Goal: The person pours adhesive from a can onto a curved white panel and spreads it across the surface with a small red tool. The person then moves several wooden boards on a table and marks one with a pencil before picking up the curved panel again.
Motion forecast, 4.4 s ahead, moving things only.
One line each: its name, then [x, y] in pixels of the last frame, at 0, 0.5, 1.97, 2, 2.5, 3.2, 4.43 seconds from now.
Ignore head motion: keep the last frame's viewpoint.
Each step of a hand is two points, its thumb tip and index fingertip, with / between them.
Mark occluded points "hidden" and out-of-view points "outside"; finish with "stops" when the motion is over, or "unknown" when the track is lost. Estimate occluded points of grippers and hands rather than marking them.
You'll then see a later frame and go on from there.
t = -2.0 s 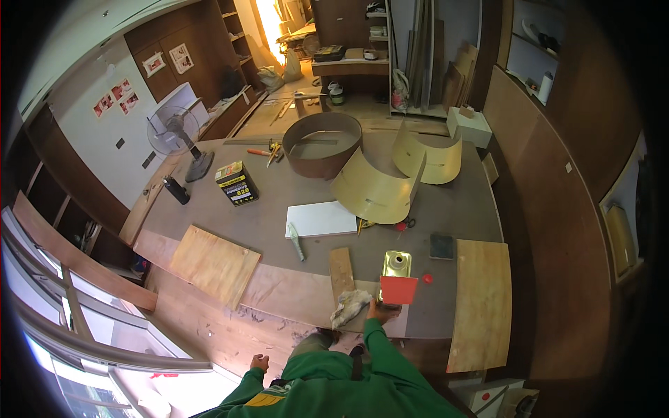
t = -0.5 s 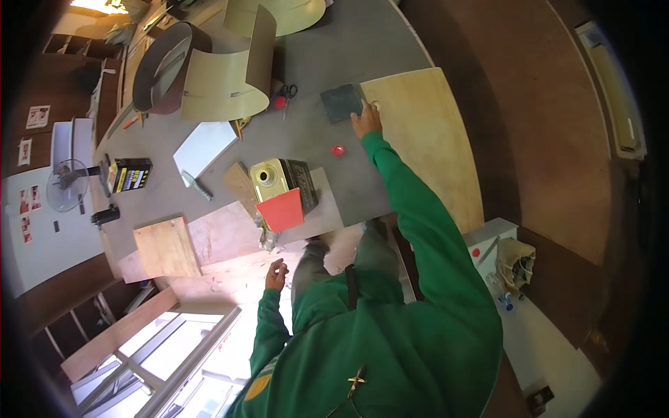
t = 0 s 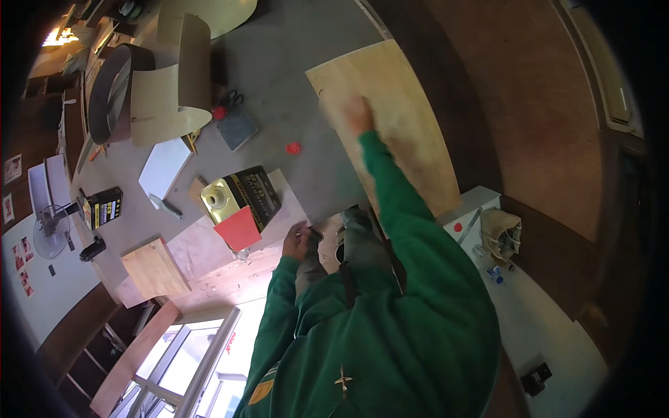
long plywood board: [387, 127] [379, 136] [352, 139] stops
left hand: [307, 231]/[303, 224] [355, 162]/[341, 162] [327, 218]/[319, 214] [325, 221]/[318, 217] [267, 264]/[267, 255] [231, 384]/[226, 376] [201, 307]/[203, 303]
right hand: [343, 106]/[349, 95] [426, 114]/[432, 113] [378, 122]/[379, 111] [375, 121]/[377, 113] [229, 183]/[228, 171] [215, 355]/[208, 351] unknown

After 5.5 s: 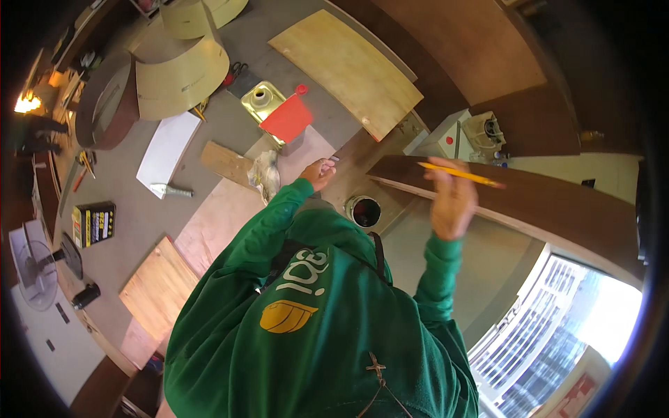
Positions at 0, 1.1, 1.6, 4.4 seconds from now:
yellow pencil: [460, 175] [357, 232] [365, 149] hidden
left hand: [333, 173]/[331, 166] [267, 220]/[268, 212] [241, 219]/[238, 210] [290, 290]/[284, 285]
right hand: [438, 178]/[434, 169] [353, 222]/[354, 218] [362, 144]/[364, 140] outside

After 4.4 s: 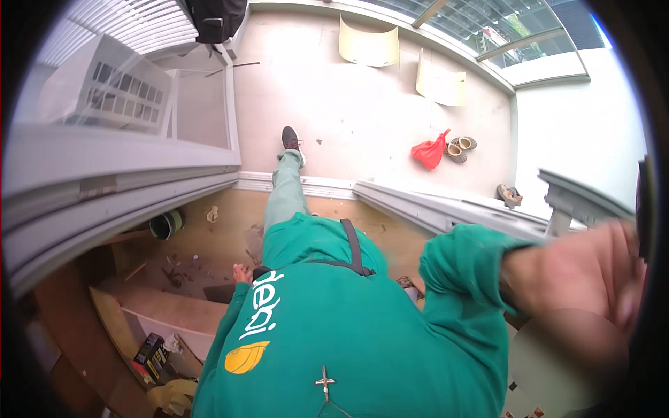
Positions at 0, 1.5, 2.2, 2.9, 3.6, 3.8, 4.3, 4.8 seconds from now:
curved white laminate sheet: [369, 45] [369, 45] [365, 30] [333, 35] [218, 264] [215, 337] [182, 315] [128, 333]
left hand: [233, 262]/[240, 263] [317, 89]/[318, 102] [325, 52]/[319, 54] [327, 42]/[315, 47] [261, 328]/[252, 329] [285, 405]/[276, 406] [216, 402]/[211, 399] [148, 415]/[146, 411]

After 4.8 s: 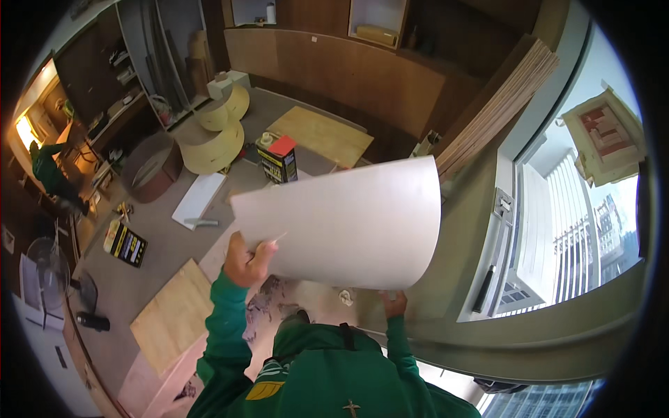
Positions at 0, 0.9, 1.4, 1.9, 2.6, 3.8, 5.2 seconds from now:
curved white laminate sheet: [340, 225] [380, 116] [361, 94] [340, 100] [329, 108] [323, 117] [322, 116]
left hand: [272, 242]/[274, 229] [339, 72]/[337, 64] [316, 54]/[311, 51] [284, 87]/[283, 87] [277, 111]/[273, 110] [273, 133]/[271, 133] [273, 136]/[271, 135]
right hand: [379, 292]/[393, 280] [422, 195]/[427, 204] [422, 132]/[430, 139] [402, 103]/[411, 106] [377, 95]/[385, 93] [354, 89]/[364, 88] [352, 89]/[361, 88]

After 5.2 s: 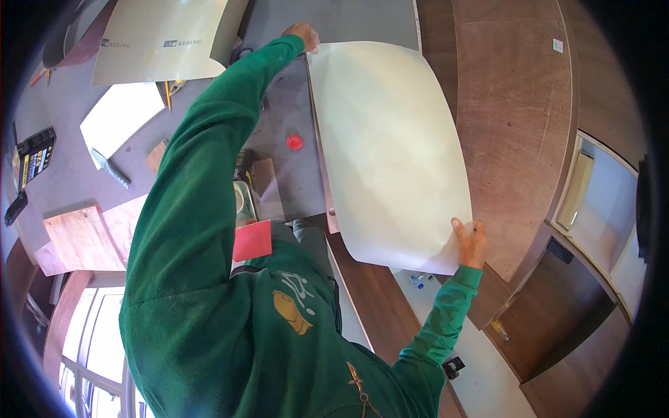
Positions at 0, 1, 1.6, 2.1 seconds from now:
right hand: [456, 222]/[465, 227] [450, 219]/[459, 224] [449, 218]/[459, 221] [446, 211]/[458, 215]

